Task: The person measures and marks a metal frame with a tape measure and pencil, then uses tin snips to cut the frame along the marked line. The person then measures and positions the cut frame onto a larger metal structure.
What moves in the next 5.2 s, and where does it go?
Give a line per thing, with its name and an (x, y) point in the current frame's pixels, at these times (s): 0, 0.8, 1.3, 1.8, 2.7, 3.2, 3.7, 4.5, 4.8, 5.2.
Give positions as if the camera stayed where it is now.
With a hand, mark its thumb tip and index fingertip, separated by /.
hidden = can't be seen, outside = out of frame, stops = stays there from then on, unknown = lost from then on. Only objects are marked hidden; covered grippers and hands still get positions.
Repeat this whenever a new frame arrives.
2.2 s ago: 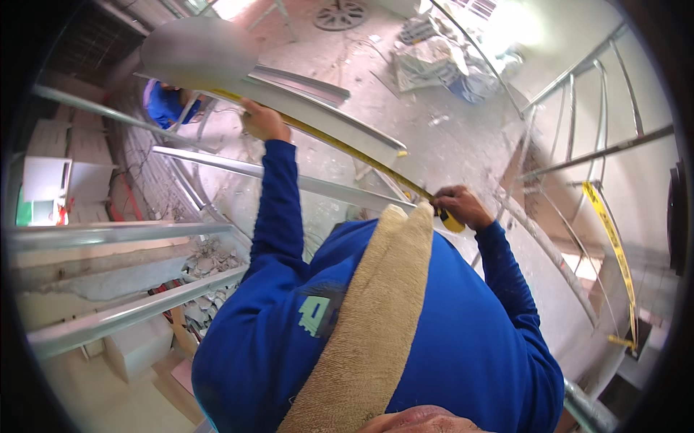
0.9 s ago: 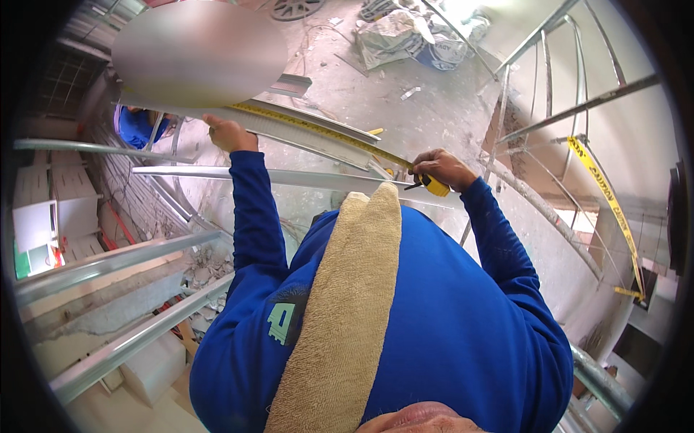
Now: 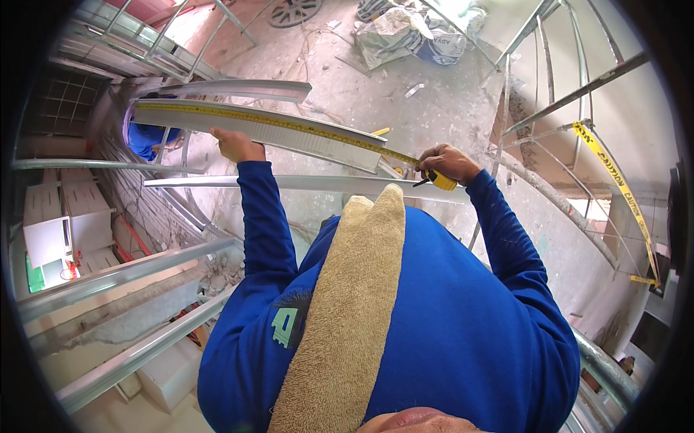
short metal stud channel: (256, 127) (252, 121) (230, 80) (238, 54) (343, 137) (404, 172) (499, 114) (533, 215) (532, 211) (528, 210)
yellow tape measure: (442, 180) (449, 181) (461, 184) (465, 159) (413, 230) (423, 238) (514, 152) (548, 221) (546, 214) (544, 212)
long metal stud channel: (309, 183) (309, 183) (309, 183) (309, 183) (309, 183) (309, 183) (309, 183) (374, 180) stops
left hand: (209, 130)/(229, 121) (223, 120)/(237, 123) (243, 98)/(254, 108) (257, 92)/(264, 97) (322, 148)/(312, 161) (378, 170)/(366, 176) (437, 157)/(429, 154) (458, 200)/(450, 182) (467, 203)/(451, 191) (468, 202)/(451, 195)
right hand: (423, 166)/(419, 169) (434, 169)/(430, 173) (452, 165)/(446, 172) (459, 124)/(450, 139) (429, 200)/(410, 213) (433, 207)/(432, 206) (509, 130)/(507, 122) (542, 205)/(540, 206) (538, 200)/(535, 202) (534, 199)/(532, 199)

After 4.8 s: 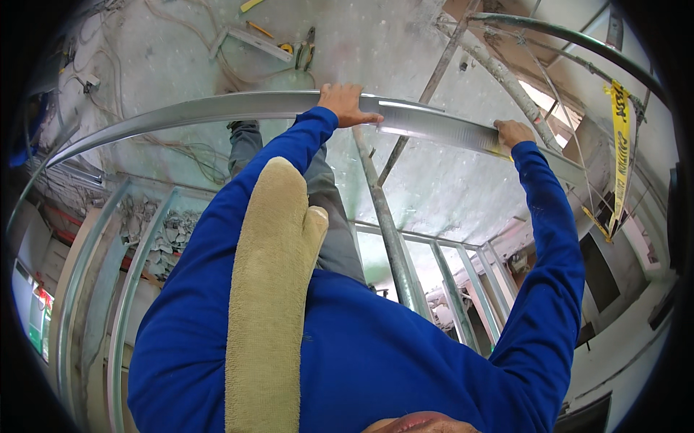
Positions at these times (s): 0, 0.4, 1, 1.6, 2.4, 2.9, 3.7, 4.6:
short metal stud channel: (490, 141) (485, 137) (482, 131) (478, 137) (469, 131) stops
yellow tape measure: (510, 155) (508, 150) (507, 144) (506, 154) (493, 142) (494, 143) (493, 144) (431, 178)
long metal stud channel: (222, 107) (223, 107) (225, 106) (230, 106) (231, 106) (227, 107) (224, 107) (242, 104)
left hand: (381, 118)/(358, 90) (383, 114)/(357, 96) (383, 109)/(356, 97) (384, 110)/(355, 97) (373, 106)/(356, 94) (375, 106)/(356, 94) stops
right hand: (504, 131)/(499, 128) (498, 127)/(494, 123) (499, 121)/(495, 119) (496, 131)/(490, 126) (484, 121)/(480, 118) (486, 122)/(482, 120) (487, 122)/(486, 122) (430, 147)/(425, 122)

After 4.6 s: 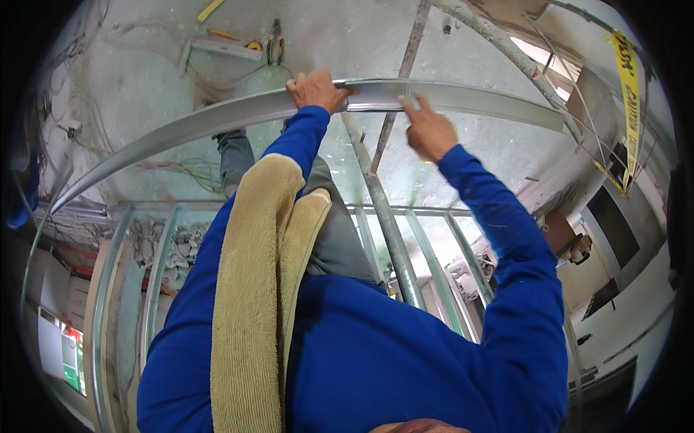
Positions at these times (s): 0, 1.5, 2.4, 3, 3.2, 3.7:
short metal stud channel: (461, 100) (437, 104) (437, 104) (437, 104) (437, 104) (462, 92)
yellow tape measure: (426, 158) (331, 73) (266, 65) (252, 34) stops
long metal stud channel: (211, 119) (164, 138) (164, 138) (164, 138) (164, 138) (268, 102)
left hand: (356, 89)/(327, 82) (270, 162)/(250, 153) unknown
right hand: (420, 124)/(410, 97) (312, 34)/(309, 60) (261, 60)/(274, 56) (253, 43)/(259, 44) (346, 127)/(339, 132) (404, 96)/(400, 105)

